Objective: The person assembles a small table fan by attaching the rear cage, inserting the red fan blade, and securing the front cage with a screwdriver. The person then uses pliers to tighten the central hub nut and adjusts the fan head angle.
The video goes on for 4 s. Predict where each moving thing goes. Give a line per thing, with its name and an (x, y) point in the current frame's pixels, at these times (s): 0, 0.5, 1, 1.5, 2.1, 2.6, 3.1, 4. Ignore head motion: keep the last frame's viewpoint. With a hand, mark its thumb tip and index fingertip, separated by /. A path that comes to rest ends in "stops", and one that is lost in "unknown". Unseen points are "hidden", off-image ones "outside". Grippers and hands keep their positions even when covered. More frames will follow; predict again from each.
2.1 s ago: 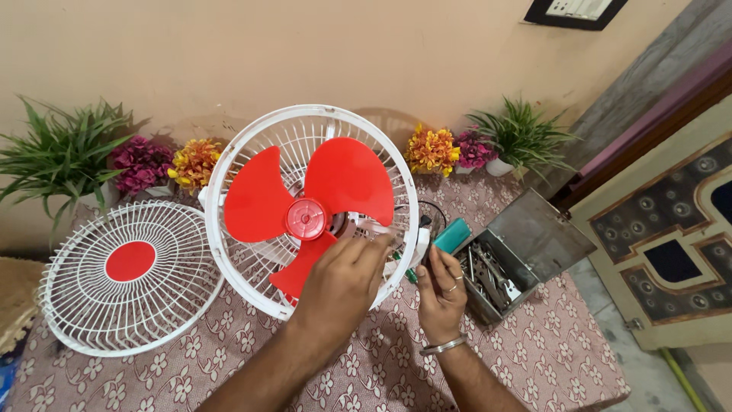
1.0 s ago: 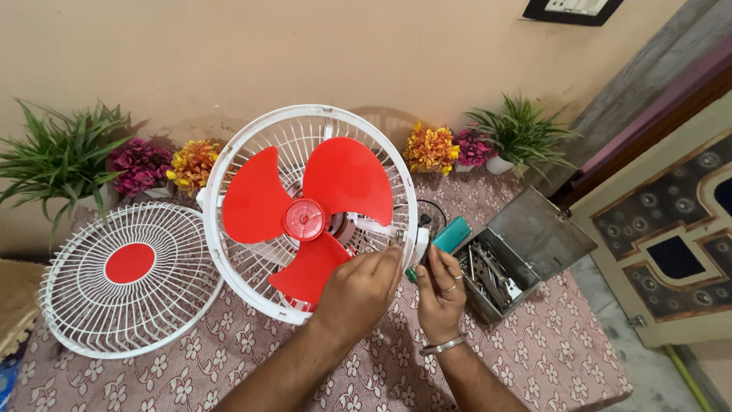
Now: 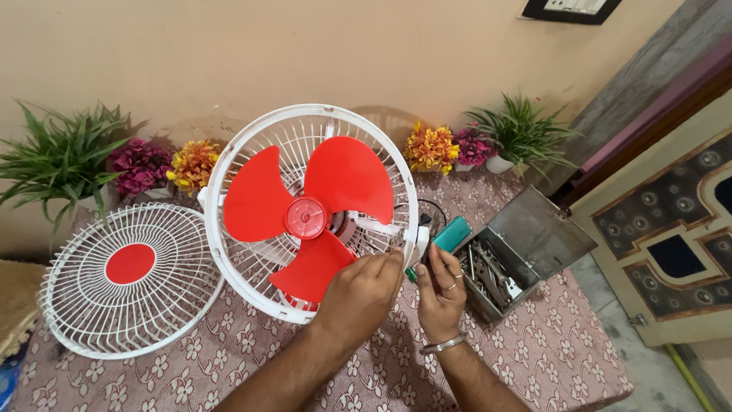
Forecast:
small metal wrench: (397, 244) (389, 274) (381, 304) (370, 343) (367, 354) (385, 283) (382, 246) (395, 245)
left hand: (398, 273)/(395, 255) (409, 281)/(389, 265) (397, 285)/(437, 193) (400, 293)/(390, 256) (343, 362)/(353, 343) (372, 294)/(387, 282) (377, 254)/(375, 246) (395, 265)/(388, 257)

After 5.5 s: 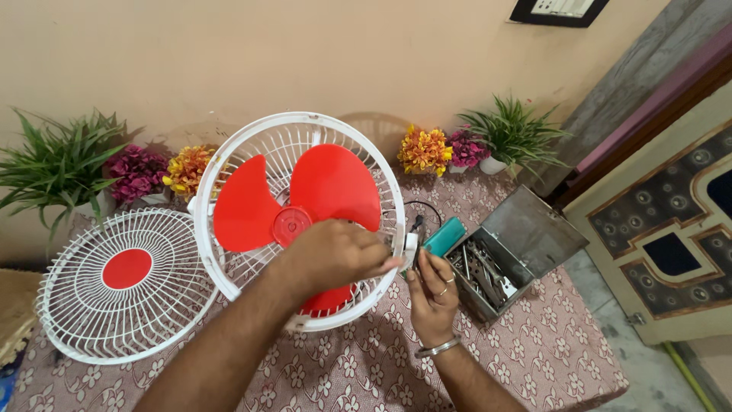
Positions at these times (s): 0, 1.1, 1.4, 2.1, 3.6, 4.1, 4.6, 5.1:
small metal wrench: hidden (370, 247) (375, 246) (382, 237) (380, 237) (380, 240) hidden hidden
left hand: (395, 268)/(365, 259) (370, 253)/(370, 245) (379, 244)/(374, 245) (392, 237)/(384, 233) (386, 241)/(382, 217) (386, 238)/(381, 229) (402, 226)/(397, 208) (407, 240)/(407, 214)

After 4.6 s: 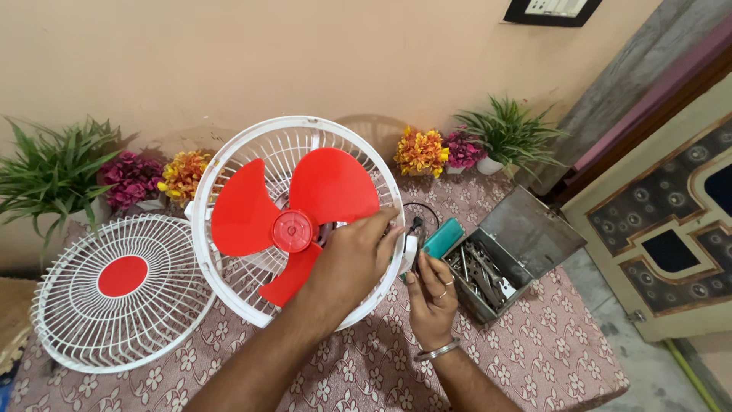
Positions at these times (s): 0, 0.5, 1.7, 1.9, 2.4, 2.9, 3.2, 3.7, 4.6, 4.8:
small metal wrench: hidden hidden (372, 239) (381, 255) (382, 271) (384, 271) (383, 270) (387, 262) (390, 253) (391, 253)
left hand: (401, 232)/(396, 214) (406, 247)/(405, 220) (365, 239)/(362, 216) (378, 278)/(379, 265) (378, 304)/(380, 292) (380, 301)/(381, 293) (382, 304)/(383, 292) (380, 291)/(387, 275) (385, 296)/(406, 204) (388, 294)/(407, 205)

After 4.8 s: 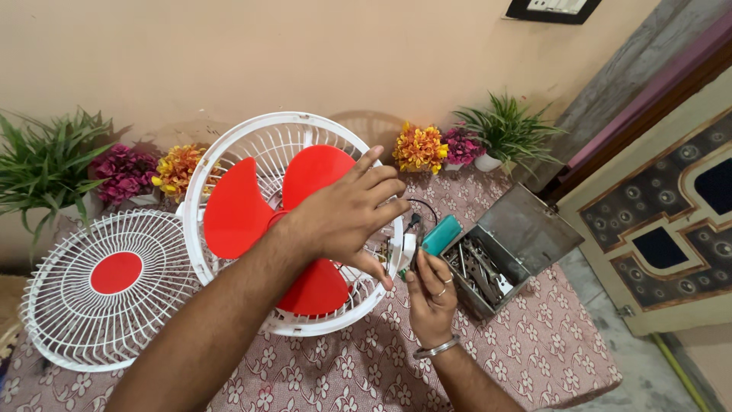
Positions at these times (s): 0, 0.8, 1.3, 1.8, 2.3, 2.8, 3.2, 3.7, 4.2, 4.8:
green-handled pliers: (413, 262) (413, 262) (412, 259) (413, 253) (412, 249) (413, 249) (415, 249) (415, 248) (418, 248) (414, 243)
left hand: (383, 290)/(402, 200) (389, 279)/(403, 201) (394, 267)/(401, 200) (392, 270)/(401, 203) (393, 270)/(401, 206) (391, 271)/(403, 205) (391, 270)/(403, 205) (392, 265)/(404, 206) (399, 262)/(409, 212) (386, 269)/(393, 241)
right hand: (409, 275)/(418, 253) (409, 276)/(419, 254) (408, 275)/(417, 252) (412, 275)/(423, 244) (421, 269)/(400, 236) (422, 257)/(403, 241) (419, 258)/(403, 245) (417, 260)/(401, 250) stops

